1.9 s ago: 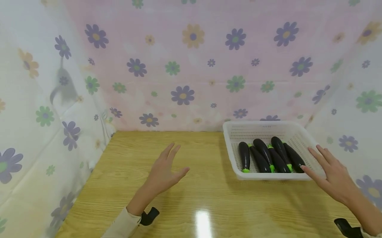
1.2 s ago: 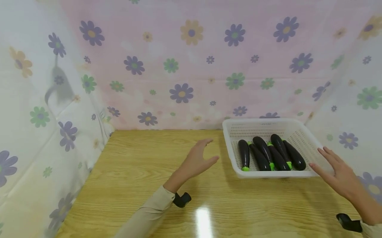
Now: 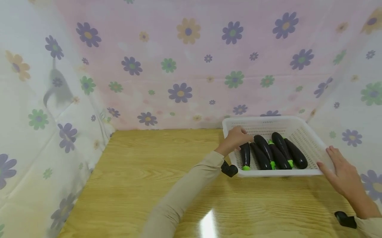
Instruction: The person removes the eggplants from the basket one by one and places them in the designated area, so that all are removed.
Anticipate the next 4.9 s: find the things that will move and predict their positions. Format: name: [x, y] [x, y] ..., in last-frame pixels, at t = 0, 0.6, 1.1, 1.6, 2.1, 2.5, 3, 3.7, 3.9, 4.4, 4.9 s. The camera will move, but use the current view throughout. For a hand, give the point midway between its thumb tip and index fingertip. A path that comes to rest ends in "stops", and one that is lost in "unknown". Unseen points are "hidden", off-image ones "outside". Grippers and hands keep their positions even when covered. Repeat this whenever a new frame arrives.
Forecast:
dark purple eggplant with green stem: [245, 155] [245, 155] [251, 154] [252, 156] [255, 154] [256, 149] [243, 144] [231, 140] [227, 140] [218, 139] [215, 141]
left hand: [253, 140] [251, 137] [250, 142] [251, 143] [258, 140] [263, 135] [250, 129] [236, 125] [231, 124] [221, 124] [217, 127]

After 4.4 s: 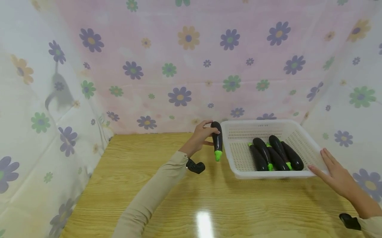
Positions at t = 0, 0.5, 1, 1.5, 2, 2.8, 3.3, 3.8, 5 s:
dark purple eggplant with green stem: [217, 139] [215, 142] [213, 145] [214, 149] [213, 153] [214, 153] [218, 150] stops
left hand: [220, 126] [216, 129] [215, 134] [216, 138] [214, 143] [212, 142] [211, 137] [217, 132] [253, 124]

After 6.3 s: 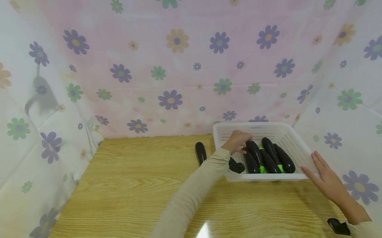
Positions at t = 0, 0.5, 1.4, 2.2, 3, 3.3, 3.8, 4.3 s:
dark purple eggplant with green stem: [251, 161] [251, 161] [253, 163] [253, 153] [236, 144] [228, 141] [218, 141] [212, 141]
left hand: [256, 137] [253, 146] [258, 153] [258, 141] [241, 131] [232, 127] [223, 127] [217, 128]

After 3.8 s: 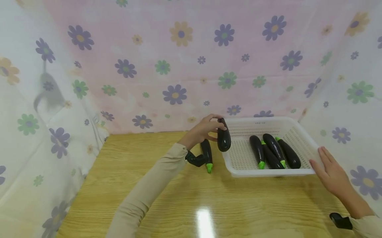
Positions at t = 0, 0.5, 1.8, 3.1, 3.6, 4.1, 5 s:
dark purple eggplant with green stem: [223, 136] [218, 136] [202, 143] [193, 152] [194, 157] stops
left hand: [228, 122] [222, 123] [208, 130] [199, 141] [198, 146] [198, 147] [197, 142]

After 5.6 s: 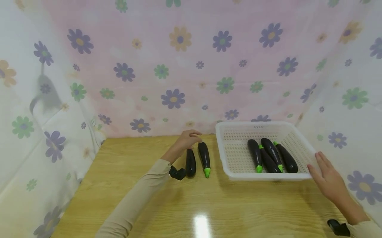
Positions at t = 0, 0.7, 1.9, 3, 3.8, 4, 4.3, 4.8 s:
dark purple eggplant with green stem: [255, 155] [255, 155] [255, 155] [255, 155] [257, 156] [258, 157] [262, 156] [268, 157]
left hand: [206, 137] [225, 132] [248, 133] [259, 144] [259, 144] [258, 144] [265, 148] [272, 146]

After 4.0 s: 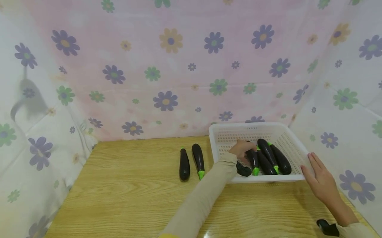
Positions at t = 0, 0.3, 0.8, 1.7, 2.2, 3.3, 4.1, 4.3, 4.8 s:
dark purple eggplant with green stem: [252, 158] [256, 158] [262, 158] [260, 147] [253, 146] [232, 148] [216, 150] [212, 150] [204, 153]
left hand: [252, 145] [259, 149] [266, 147] [265, 137] [257, 134] [236, 135] [219, 136] [215, 136] [207, 140]

